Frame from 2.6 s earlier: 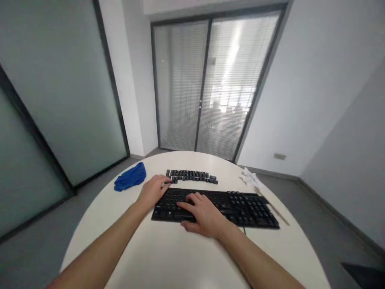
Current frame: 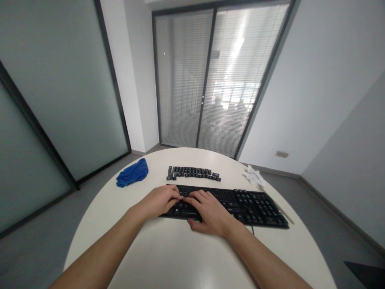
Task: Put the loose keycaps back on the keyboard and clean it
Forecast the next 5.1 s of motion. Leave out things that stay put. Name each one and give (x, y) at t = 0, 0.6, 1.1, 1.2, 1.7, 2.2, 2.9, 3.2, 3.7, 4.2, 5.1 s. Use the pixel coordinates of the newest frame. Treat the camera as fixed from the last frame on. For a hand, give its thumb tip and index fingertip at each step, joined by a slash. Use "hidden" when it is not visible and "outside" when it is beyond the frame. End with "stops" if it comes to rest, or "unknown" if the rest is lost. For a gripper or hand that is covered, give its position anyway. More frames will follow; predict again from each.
left hand: (178, 200)/(183, 201) (176, 201)/(180, 199) (177, 199)/(182, 201) (178, 199)/(182, 201) (176, 201)/(181, 196) (175, 198)/(180, 200) (173, 197)/(179, 198) (177, 195)/(178, 193) (171, 183)/(175, 180) (171, 182)/(175, 180) (172, 187)/(176, 187)
right hand: (191, 222)/(183, 201) (188, 222)/(181, 200) (188, 222)/(182, 200) (187, 222)/(182, 200) (188, 221)/(180, 200) (188, 221)/(180, 200) (188, 221)/(181, 201) (188, 221)/(185, 200) (188, 221)/(183, 199) (184, 204)/(181, 198) (184, 198)/(182, 199)

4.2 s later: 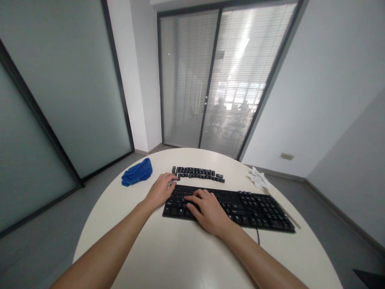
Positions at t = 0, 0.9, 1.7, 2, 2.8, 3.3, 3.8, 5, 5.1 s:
small black keycap: (179, 179) (179, 179) (179, 179) (179, 179) (180, 178) (183, 191) (179, 196) stops
left hand: (175, 182)/(179, 180) (176, 187)/(180, 187) (175, 184)/(178, 182) (176, 184)/(179, 181) (179, 180)/(182, 180) (181, 191)/(185, 189) (178, 197)/(182, 196) (176, 199)/(181, 200) (176, 199)/(180, 200)
right hand: (189, 205)/(185, 199) (189, 199)/(186, 199) (187, 205)/(184, 201) (194, 221)/(185, 201) stops

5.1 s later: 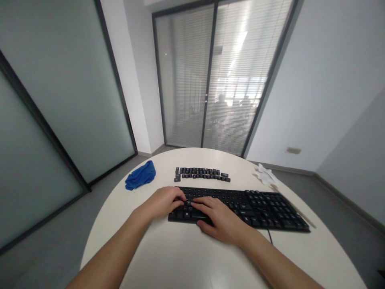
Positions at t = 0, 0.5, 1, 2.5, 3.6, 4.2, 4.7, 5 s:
wide black keycap: (177, 180) (177, 180) (178, 180) (177, 199) stops
left hand: (181, 202)/(185, 203) (175, 184)/(179, 181) (174, 185)/(180, 182) (176, 202)/(182, 200) stops
right hand: (200, 223)/(190, 205) (200, 223)/(190, 206) (200, 223)/(190, 205) (201, 224)/(190, 206) (192, 223)/(185, 201) (189, 223)/(182, 203) (189, 223)/(178, 205) (189, 224)/(178, 204)

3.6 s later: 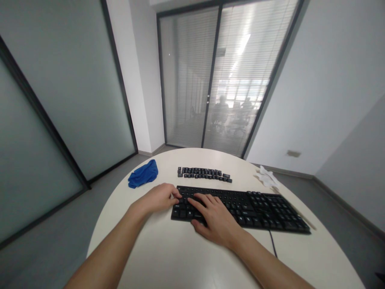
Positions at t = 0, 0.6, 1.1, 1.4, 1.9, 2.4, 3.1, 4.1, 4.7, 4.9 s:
left hand: (178, 201)/(181, 202) (177, 202)/(180, 202) (176, 203)/(181, 201) (178, 202)/(183, 201) (177, 202)/(181, 200) (178, 201)/(180, 198) (178, 201)/(180, 199) (180, 187)/(181, 185) (186, 192)/(188, 191) (189, 196)/(193, 192)
right hand: (195, 221)/(188, 200) (193, 222)/(185, 202) (192, 222)/(182, 204) (193, 223)/(181, 203) (183, 200)/(180, 198) (181, 199)/(178, 199) (181, 202)/(177, 202) (191, 196)/(186, 197) (232, 183)/(230, 179) (232, 182)/(231, 181)

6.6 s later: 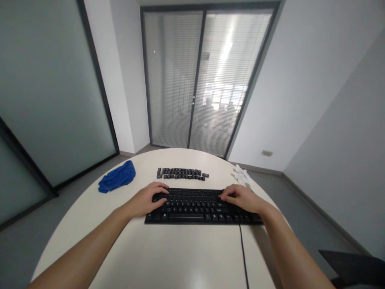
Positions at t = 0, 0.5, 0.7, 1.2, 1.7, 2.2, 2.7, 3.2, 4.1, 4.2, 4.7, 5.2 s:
small black keycap: (203, 179) (203, 179) (203, 179) (203, 179) (203, 179) (204, 179) (213, 190) (215, 197) stops
right hand: (221, 198)/(220, 201) (221, 199)/(220, 200) (221, 200)/(221, 201) (223, 198)/(220, 201) (214, 185)/(213, 184) (205, 182)/(204, 180) (213, 192)/(212, 190) (218, 200)/(214, 199) (218, 201)/(213, 201) (219, 200)/(213, 199) (217, 200)/(216, 201) (218, 201)/(217, 201)

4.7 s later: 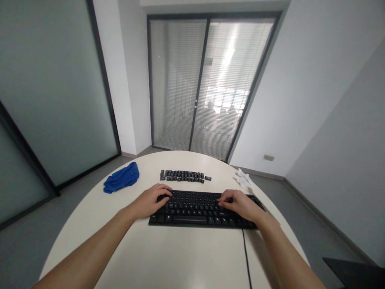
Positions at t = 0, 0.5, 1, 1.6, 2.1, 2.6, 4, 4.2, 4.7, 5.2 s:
small black keycap: (202, 181) (202, 181) (202, 181) (202, 181) (205, 190) (214, 196) (213, 201) stops
right hand: (220, 204)/(219, 204) (220, 204)/(219, 205) (218, 200)/(216, 201) (206, 183)/(205, 180) (208, 189)/(206, 189) (216, 196)/(213, 197) (216, 203)/(213, 202) stops

